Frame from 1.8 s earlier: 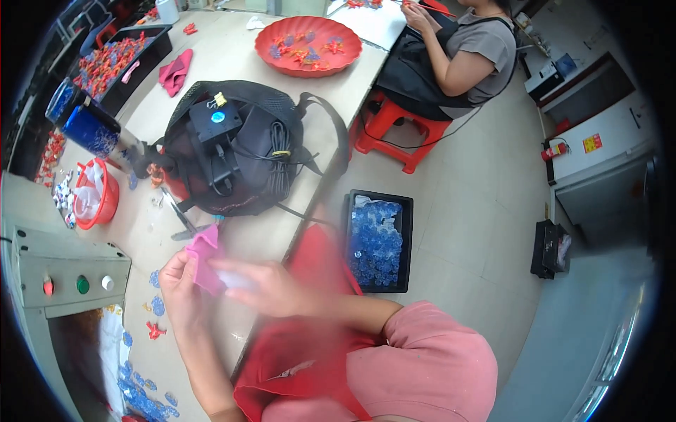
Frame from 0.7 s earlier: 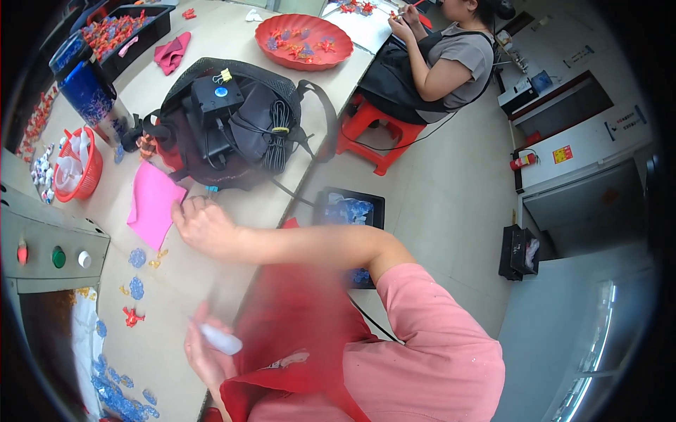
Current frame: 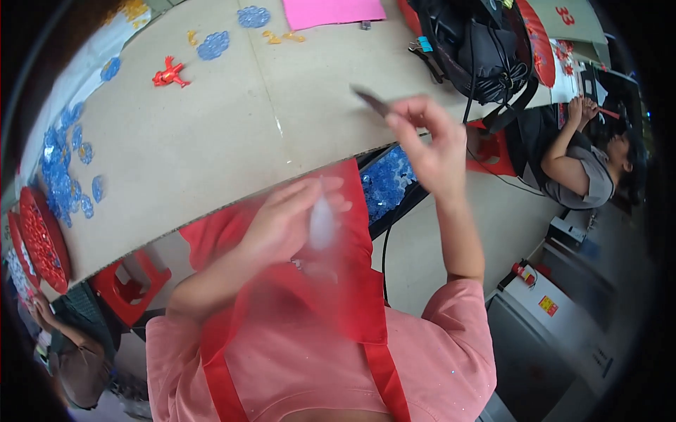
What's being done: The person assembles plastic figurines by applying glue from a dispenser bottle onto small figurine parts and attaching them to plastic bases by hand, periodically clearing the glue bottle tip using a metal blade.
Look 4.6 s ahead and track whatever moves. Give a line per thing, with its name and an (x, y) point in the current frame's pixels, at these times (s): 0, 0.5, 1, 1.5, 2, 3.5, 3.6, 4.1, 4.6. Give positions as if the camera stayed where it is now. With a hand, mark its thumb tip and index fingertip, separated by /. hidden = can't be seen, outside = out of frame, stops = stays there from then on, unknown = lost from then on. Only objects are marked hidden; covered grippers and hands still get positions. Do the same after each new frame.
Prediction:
white glue bottle with purple needle tip: (321, 223) (338, 213) (339, 216) (335, 218) (336, 219) (324, 220) stops
thin metal blade: (372, 101) (326, 174) (317, 165) (318, 166) (317, 160) (313, 165) (315, 158) stops
left hand: (310, 182)/(336, 182) (323, 177)/(340, 176) (325, 177)/(339, 177) (328, 178)/(340, 178) (329, 177)/(341, 177) (318, 174)/(338, 178) stops
right hand: (394, 120)/(397, 111) (367, 169)/(359, 167) (350, 177)/(348, 162) (355, 172)/(350, 160) (355, 168)/(347, 158) (348, 174)/(346, 159) (355, 170)/(347, 158) (355, 172)/(348, 158) (360, 163)/(350, 156)

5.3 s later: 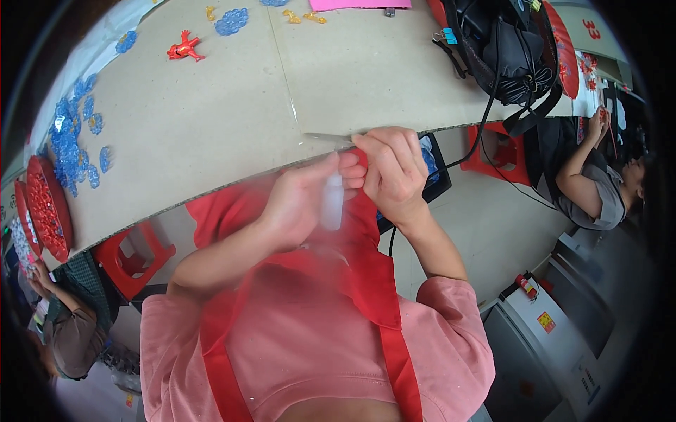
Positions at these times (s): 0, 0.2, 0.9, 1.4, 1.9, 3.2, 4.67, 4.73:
white glue bottle with purple needle tip: (333, 202) (330, 208) (268, 149) (278, 131) (289, 113) (403, 90) (252, 193) (252, 193)
bright pink cloth: (360, 4) (360, 4) (349, 12) outside outside stops
thin metal blade: (330, 137) (367, 98) (387, 62) (401, 36) stops
red plastic figurine: (185, 47) (185, 47) (185, 47) (185, 47) (185, 47) (185, 47) (199, 101) (197, 101)
left hand: (331, 153)/(354, 159) (330, 162)/(353, 171) (266, 96)/(303, 97) (250, 122)/(272, 114) (113, 121)/(106, 104) (167, 89)/(168, 68) (161, 115)/(163, 84) (159, 116)/(159, 87)
right hand: (372, 153)/(364, 139) (406, 116)/(401, 99) (358, 13)/(354, 10) outside (268, 139)/(267, 109) (399, 101)/(407, 60) (248, 191)/(228, 147) (245, 192)/(225, 149)

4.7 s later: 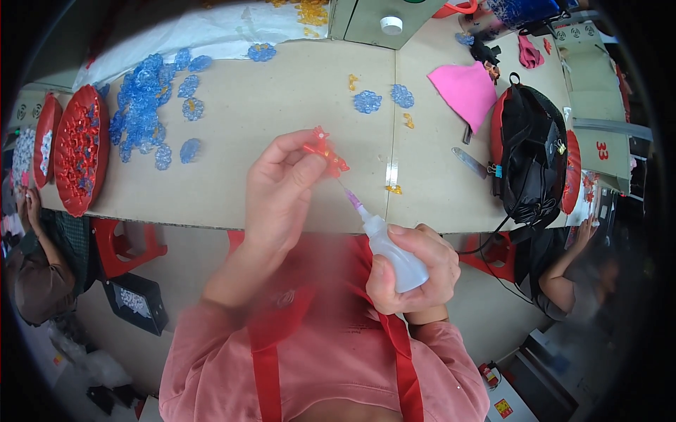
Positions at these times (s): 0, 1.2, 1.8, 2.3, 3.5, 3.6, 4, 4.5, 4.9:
white glue bottle with purple needle tip: (395, 256) (392, 252) (402, 254) (399, 247) (433, 140) (423, 125) (207, 106) (350, 138) (413, 233)
red plastic figurine: (327, 156) (328, 159) (325, 160) (328, 159) (234, 131) (215, 136) (174, 163) (247, 154) (339, 161)
blue plastic base with yellow piece: (192, 109) (192, 109) (192, 109) (192, 109) (192, 109) (192, 109) (188, 109) (290, 150) (360, 207)
left hand: (313, 159)/(317, 133) (315, 162)/(322, 139) (306, 154)/(319, 137) (307, 149)/(323, 140) (212, 144)/(226, 118) (192, 151)/(206, 122) (151, 180)/(164, 155) (212, 165)/(229, 141) (313, 170)/(326, 141)
right hand: (375, 252)/(398, 226) (377, 248)/(393, 225) (385, 250)/(405, 226) (382, 242)/(402, 218) (410, 147)/(417, 136) (389, 125)/(398, 118) (199, 117)/(205, 95) (304, 149)/(299, 141) (367, 211)/(371, 201)

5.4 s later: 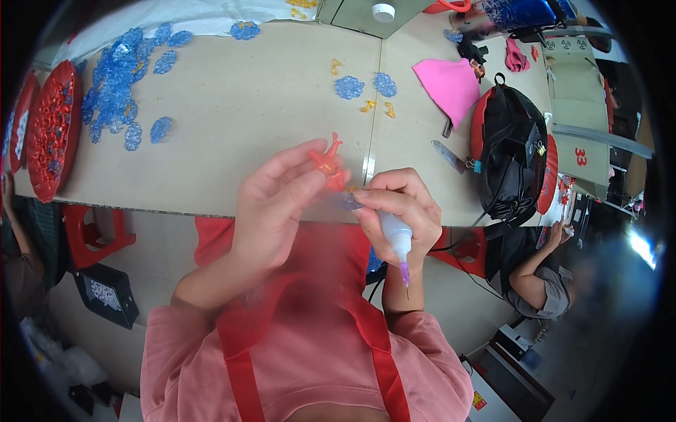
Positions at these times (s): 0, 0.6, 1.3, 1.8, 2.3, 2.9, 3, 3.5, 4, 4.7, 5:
white glue bottle with purple needle tip: (396, 233) (384, 239) (380, 215) (374, 224) (369, 219) (360, 210) (360, 210) (362, 208) (365, 228) (359, 238) (362, 234)
red plastic figurine: (330, 165) (317, 164) (319, 154) (323, 155) (315, 155) (311, 149) (312, 148) (311, 150) (313, 171) (302, 174) (304, 170)
blue plastic base with yellow piece: (352, 197) (338, 189) (341, 178) (329, 189) (325, 187) (323, 179) (325, 179) (327, 180) (331, 204) (326, 211) (329, 206)
left hand: (311, 174)/(322, 142) (304, 177)/(312, 143) (304, 165)/(312, 137) (309, 165)/(321, 148) (300, 167)/(310, 147) (306, 162)/(308, 142) (303, 161)/(307, 141) (307, 167)/(309, 142) (304, 185)/(319, 158) (302, 197)/(306, 167) (303, 195)/(307, 166)
right hand: (355, 205)/(363, 194) (343, 197)/(356, 191) (338, 185)/(353, 172) (340, 186)/(346, 179) (338, 186)/(338, 181) (338, 179)/(334, 173) (338, 178)/(334, 172) (334, 183)/(342, 171) (331, 199)/(347, 190) (330, 208)/(338, 199) (330, 205)/(340, 192)

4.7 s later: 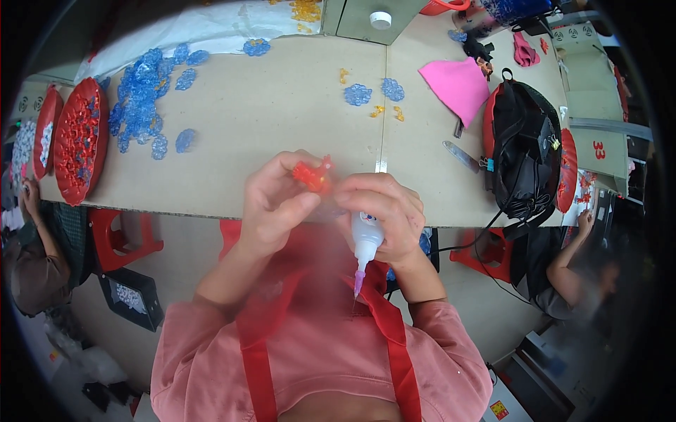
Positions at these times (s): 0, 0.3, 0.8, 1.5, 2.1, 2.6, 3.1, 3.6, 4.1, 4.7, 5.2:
white glue bottle with purple needle tip: (367, 234) (369, 230) (370, 231) (349, 164) (347, 110) (333, 108) (340, 109) (338, 109) (339, 111) (342, 113) (349, 115)
red plastic figurine: (313, 176) (314, 173) (314, 173) (293, 88) (292, 56) stops
left hand: (312, 197)/(316, 170) (313, 196)/(317, 170) (315, 193)/(318, 171) (285, 111)/(300, 88) (287, 69)/(300, 56) (289, 68)/(291, 59) (281, 65)/(292, 60) (279, 65)/(292, 58) (280, 69)/(292, 58) (283, 71)/(294, 58) (287, 71)/(295, 57)
right hand: (340, 207)/(345, 198) (340, 204)/(346, 190) (341, 205)/(348, 193) (341, 144)/(357, 130) (341, 102)/(356, 89) (331, 100)/(347, 90) (340, 100)/(352, 90) (340, 98)/(350, 90) (339, 101)/(350, 90) (342, 102)/(354, 94) (346, 102)/(360, 96)

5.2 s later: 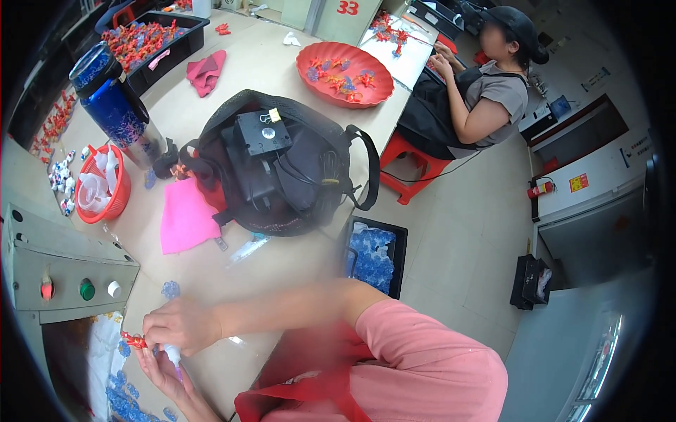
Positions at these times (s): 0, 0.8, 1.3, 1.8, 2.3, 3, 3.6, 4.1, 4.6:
white glue bottle with purple needle tip: (172, 353) (192, 347) (190, 343) (179, 358) (175, 359) (176, 356) (192, 352) (192, 343) (187, 330)
red plastic figurine: (134, 341) (148, 343) (149, 335) (140, 348) (135, 348) (137, 346) (149, 342) (151, 336) (146, 324)
blue plastic base with yellow piece: hidden (167, 352) hidden hidden hidden hidden (164, 352) (168, 344) (167, 331)
left hand: (142, 353)/(136, 333) (160, 355)/(147, 336) (161, 349)/(147, 332) (149, 359)/(140, 338) (143, 359)/(135, 339) (143, 356)/(137, 336) (160, 352)/(149, 336) (163, 344)/(154, 332) (160, 335)/(147, 318)
right hand: (165, 348)/(160, 343) (172, 343)/(162, 345) (171, 342)/(160, 340) (171, 350)/(165, 351) (171, 350)/(160, 350) (169, 349)/(165, 349) (172, 345)/(162, 344) (172, 339)/(164, 339) (165, 329)/(161, 326)

